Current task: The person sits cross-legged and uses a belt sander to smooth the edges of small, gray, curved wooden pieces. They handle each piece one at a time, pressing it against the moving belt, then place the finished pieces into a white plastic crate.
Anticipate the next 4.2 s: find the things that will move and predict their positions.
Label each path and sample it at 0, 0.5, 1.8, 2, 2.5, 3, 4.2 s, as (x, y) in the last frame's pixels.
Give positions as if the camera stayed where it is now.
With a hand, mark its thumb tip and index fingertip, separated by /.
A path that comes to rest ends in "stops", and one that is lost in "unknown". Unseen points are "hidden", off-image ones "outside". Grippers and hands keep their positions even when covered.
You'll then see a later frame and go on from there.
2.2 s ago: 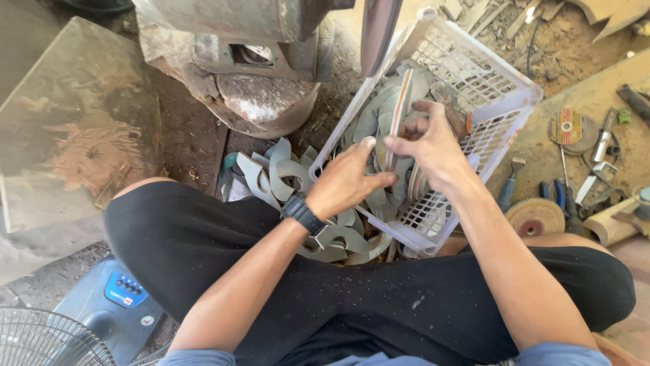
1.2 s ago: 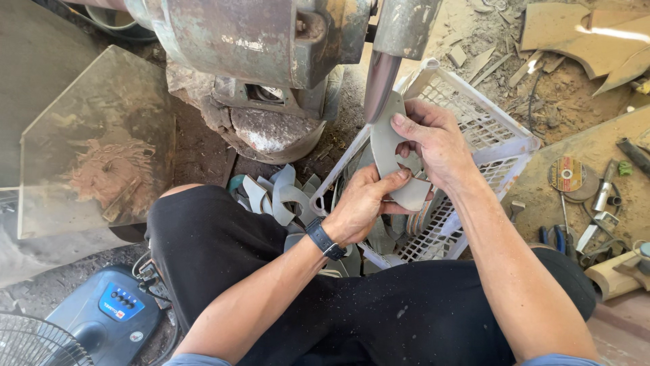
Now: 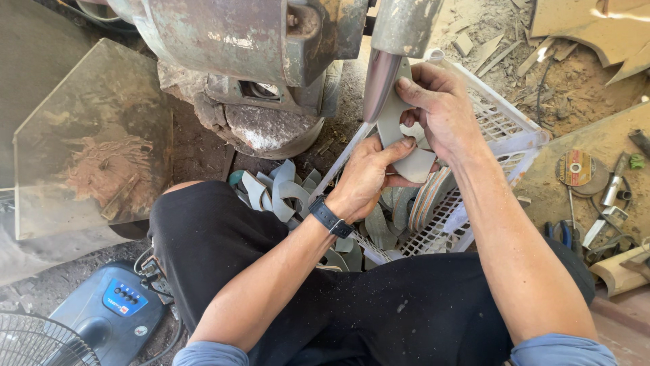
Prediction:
gray curved notched piece with orange-striped edge: (393, 125) (382, 148) (398, 139) (398, 134) (402, 126) (400, 125) (423, 141)
left hand: (407, 138)/(415, 142) (397, 169)/(407, 171) (385, 171)/(401, 165) (385, 165)/(400, 158) (388, 150)/(401, 144) (385, 151)/(399, 142) (441, 179)/(447, 171)
right hand: (401, 80)/(392, 82) (389, 115)/(380, 115) (404, 115)/(394, 109) (401, 106)/(392, 103) (406, 87)/(396, 85) (402, 90)/(394, 88) (406, 114)/(396, 111)

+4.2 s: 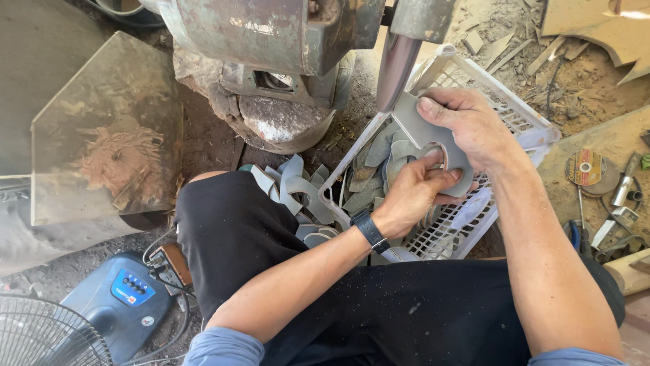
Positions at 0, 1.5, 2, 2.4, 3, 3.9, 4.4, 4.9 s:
gray curved notched piece with orange-striped edge: (437, 134) (424, 140) (417, 120) (441, 125) (449, 167) (445, 133) (452, 133) (447, 137)
left hand: (453, 173)/(459, 165) (424, 176)/(430, 179) (401, 159)/(406, 159) (395, 170)/(397, 158) (438, 212)/(437, 198) (473, 168)/(475, 159) (467, 165)/(466, 153) (424, 182)/(424, 171)
right hand: (421, 105)/(410, 103) (414, 97)/(402, 99) (422, 79)/(414, 90) (460, 126)/(447, 106) (453, 138)/(438, 131) (422, 102)/(412, 103) (421, 93)/(416, 92) (468, 113)/(455, 102)

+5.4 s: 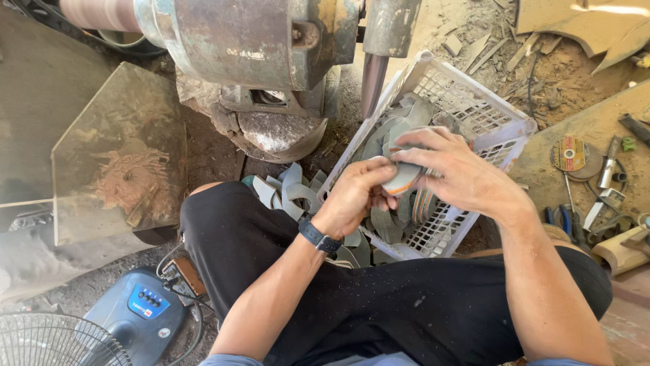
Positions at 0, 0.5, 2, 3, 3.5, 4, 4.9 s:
gray curved notched piece with orange-striped edge: (403, 175) (416, 152) (411, 137) (416, 143) (409, 144) (414, 137) (408, 132)
left hand: (393, 164)/(400, 176) (419, 178)/(426, 183) (411, 160)/(418, 168) (428, 184)/(397, 155) (425, 185)/(415, 153) (455, 150)/(461, 143) (458, 143)/(450, 124)
right hand: (417, 177)/(396, 150) (401, 122)/(392, 123) (389, 97)/(384, 108) (414, 109)/(407, 119) (415, 113)/(403, 108) (399, 112)/(398, 106) (389, 116)/(392, 114)

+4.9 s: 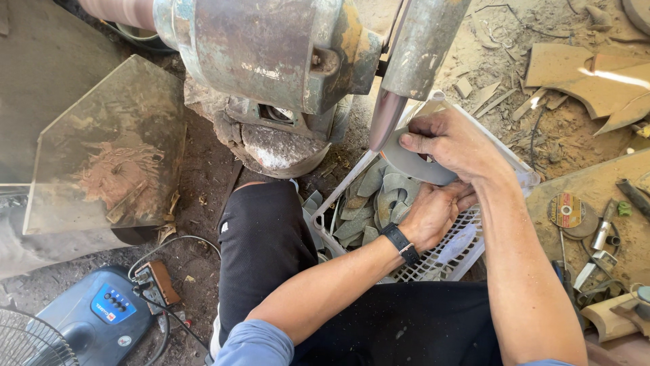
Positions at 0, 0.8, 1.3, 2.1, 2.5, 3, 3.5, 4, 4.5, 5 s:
gray curved notched piece with orange-striped edge: (414, 163) (413, 169) (402, 171) (398, 155) (398, 147) (400, 141) (401, 136) (419, 163) (416, 175) (405, 164)
left hand: (462, 180)/(456, 160) (454, 191)/(459, 185) (431, 195)/(440, 197) (415, 188)/(420, 201) (407, 179)/(410, 193) (406, 170)/(407, 182) (404, 166)/(405, 179) (415, 193)/(413, 207) (378, 170)/(393, 187) (392, 181)/(399, 179)
right hand: (399, 144)/(402, 142) (397, 135)/(400, 142) (397, 127)/(402, 141) (412, 111)/(408, 129) (420, 104)/(410, 123) (430, 97)/(415, 114) (435, 93)/(420, 111) (430, 191)/(429, 170) (435, 161)/(432, 144) (424, 150)/(418, 140)

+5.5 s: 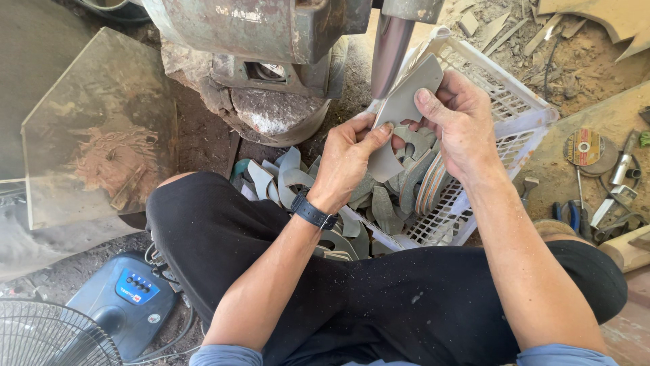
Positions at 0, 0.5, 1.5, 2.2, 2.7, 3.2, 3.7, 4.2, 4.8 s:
gray curved notched piece with orange-striped edge: (401, 112) (397, 113) hidden (294, 186) stops
gray curved notched piece with orange-striped edge: hidden hidden (446, 176) (413, 130) (406, 129) (395, 121) (403, 105) (401, 110) (401, 130)
left hand: (389, 124)/(398, 123) (386, 122)/(396, 120) (365, 217)/(361, 206) (405, 177)/(412, 161) (412, 153)/(424, 158) (405, 140)/(416, 148) (412, 121)/(420, 131) (411, 127)/(421, 135) (405, 175)/(396, 182)
right hand: (420, 92)/(415, 81) (414, 90)/(409, 82) (432, 176)/(465, 163) (414, 144)/(429, 113) (423, 95)/(412, 90) (405, 80)/(396, 81) (413, 55)/(405, 57) (412, 61)/(404, 64) (419, 109)/(402, 108)

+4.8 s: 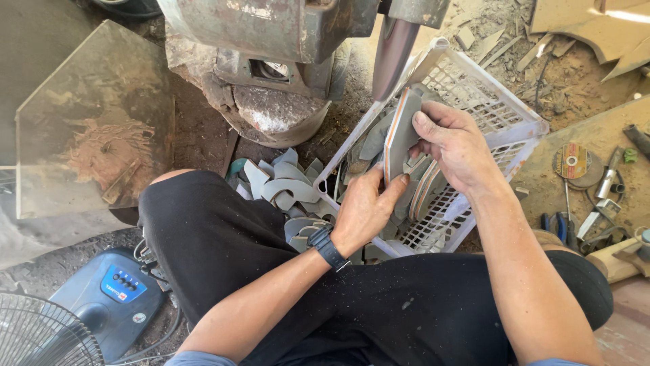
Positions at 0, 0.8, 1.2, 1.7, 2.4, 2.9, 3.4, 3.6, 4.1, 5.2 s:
gray curved notched piece with orange-striped edge: (400, 135) (411, 126) (411, 117) (415, 108) (416, 109) (427, 141) (432, 133) (431, 129) (435, 125) (418, 109)
left hand: (403, 179)/(393, 186) (394, 158)/(408, 157) (392, 147)/(405, 144) (396, 136)/(408, 134) (399, 135)/(410, 136) (431, 184)/(435, 176) (455, 171)/(461, 166) (455, 168)/(460, 162) (458, 160)/(463, 157) (401, 147)/(405, 153)
right hand: (419, 115)/(402, 114) (413, 97)/(406, 90) (410, 86)/(403, 83) (415, 72)/(407, 64) (416, 73)/(407, 65) (422, 103)/(409, 106) (407, 107)/(397, 104) (408, 104)/(398, 97) (407, 95)/(396, 91) (421, 66)/(412, 76)

